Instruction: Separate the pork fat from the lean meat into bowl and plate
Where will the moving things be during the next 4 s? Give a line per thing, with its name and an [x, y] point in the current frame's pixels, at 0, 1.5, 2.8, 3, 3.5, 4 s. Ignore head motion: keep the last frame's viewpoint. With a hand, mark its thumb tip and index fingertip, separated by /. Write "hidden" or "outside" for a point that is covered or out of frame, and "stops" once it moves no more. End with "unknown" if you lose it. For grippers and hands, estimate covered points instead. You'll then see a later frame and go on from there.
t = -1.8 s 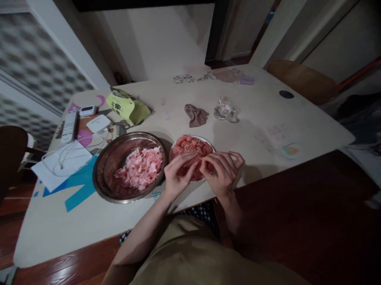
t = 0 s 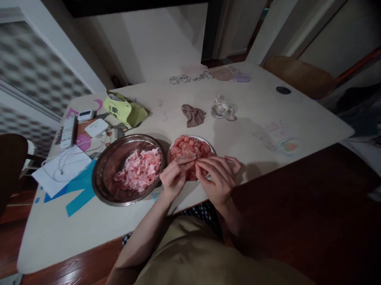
small piece of raw pork: [195, 160] [199, 158] [197, 155] [195, 156] [203, 154] [201, 152]
left hand: [187, 166]/[194, 166] [194, 164]/[195, 160] [189, 158]/[189, 153] [189, 158]/[189, 153] [185, 156]/[183, 150] [195, 160]/[196, 155]
right hand: [198, 162]/[196, 164] [204, 157]/[203, 159] [205, 154]/[203, 155] [197, 160]/[196, 155] [207, 156]/[202, 151] [205, 154]/[200, 151]

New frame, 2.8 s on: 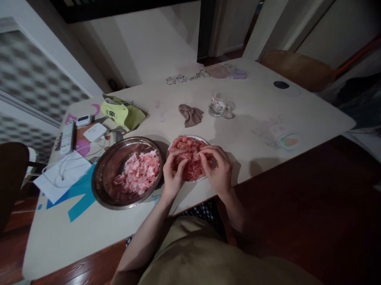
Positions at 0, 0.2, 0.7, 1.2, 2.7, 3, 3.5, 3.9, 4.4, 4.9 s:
small piece of raw pork: [194, 155] [192, 157] [201, 154] [198, 152] [204, 148] [203, 149] [202, 151] [201, 152] [199, 152] [194, 152]
left hand: [187, 159]/[186, 154] [187, 159]/[186, 154] [183, 157]/[181, 151] [193, 160]/[194, 155] [193, 159]/[196, 153] [175, 176]/[182, 167] [165, 196]/[175, 188] [168, 197]/[176, 190] [185, 166]/[187, 168] [194, 161]/[195, 153]
right hand: [203, 154]/[200, 155] [194, 161]/[194, 155] [204, 155]/[199, 152] [203, 154]/[198, 151] [207, 151]/[202, 148] [206, 152]/[201, 149] [205, 153]/[201, 150] [204, 154]/[200, 151] [203, 155]/[199, 152] [198, 159]/[192, 154]

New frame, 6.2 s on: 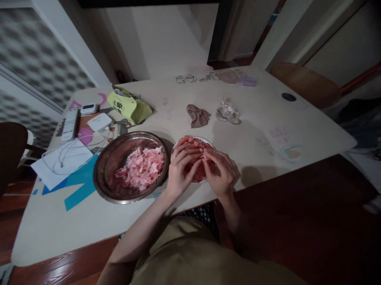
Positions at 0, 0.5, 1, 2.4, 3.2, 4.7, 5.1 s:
right hand: [207, 160]/[203, 153] [203, 162]/[202, 159] [204, 161]/[198, 160] [201, 162]/[196, 160] [207, 158]/[205, 156] [163, 159]/[163, 162] [199, 153]/[199, 156]

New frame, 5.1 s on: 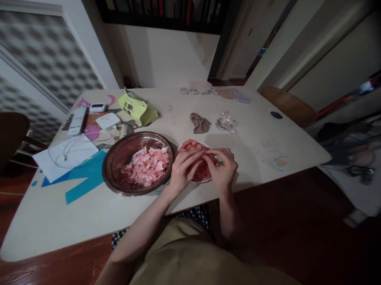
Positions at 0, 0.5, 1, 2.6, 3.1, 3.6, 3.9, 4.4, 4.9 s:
small piece of raw pork: [203, 154] [205, 157] [202, 157] hidden [194, 158] [196, 159] [199, 159] [202, 158] [199, 158]
left hand: [200, 163]/[204, 152] [198, 163]/[204, 154] [198, 163]/[201, 158] [187, 153]/[195, 145] [196, 160]/[194, 152] [197, 161]/[197, 155] stops
right hand: [205, 153]/[205, 155] [205, 156]/[206, 158] [206, 159]/[204, 160] [164, 156]/[154, 155] [196, 162]/[196, 157] [199, 160]/[197, 160] [202, 159]/[200, 160] [205, 157]/[203, 158] [199, 160]/[198, 158]

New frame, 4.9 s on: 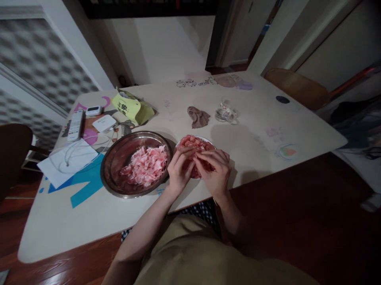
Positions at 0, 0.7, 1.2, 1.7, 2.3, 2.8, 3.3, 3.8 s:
small piece of raw pork: [195, 155] [199, 157] [204, 153] [197, 156] [205, 158] [209, 154] [211, 152] [223, 149]
left hand: [195, 159]/[196, 153] [196, 161]/[197, 157] [200, 161]/[194, 153] [198, 159]/[194, 154] [203, 166]/[200, 157] [197, 159]/[193, 150] [197, 159]/[197, 150] [207, 163]/[214, 155]
right hand: [196, 157]/[195, 155] [203, 156]/[201, 158] [208, 151]/[206, 153] [203, 158]/[198, 157] [209, 157]/[207, 159] [211, 155]/[210, 154] [213, 153]/[212, 153] [224, 149]/[223, 150]

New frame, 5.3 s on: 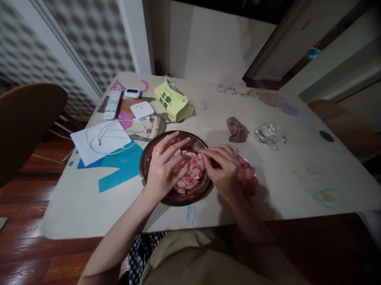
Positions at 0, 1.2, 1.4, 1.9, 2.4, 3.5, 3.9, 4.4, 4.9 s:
left hand: [189, 162]/[193, 159] [235, 192]/[240, 192] [242, 200]/[245, 199] [239, 195]/[236, 196] [248, 198]/[252, 198] [253, 218]/[266, 216] [251, 212]/[261, 215] [271, 179]/[280, 174] [247, 158]/[245, 156]
right hand: [202, 154]/[199, 153] [242, 148]/[233, 145] [243, 145]/[231, 141] [239, 163]/[226, 161] [279, 161]/[259, 154] [256, 163]/[252, 161] [256, 160]/[246, 156] [259, 157]/[250, 154] [275, 180]/[269, 178]

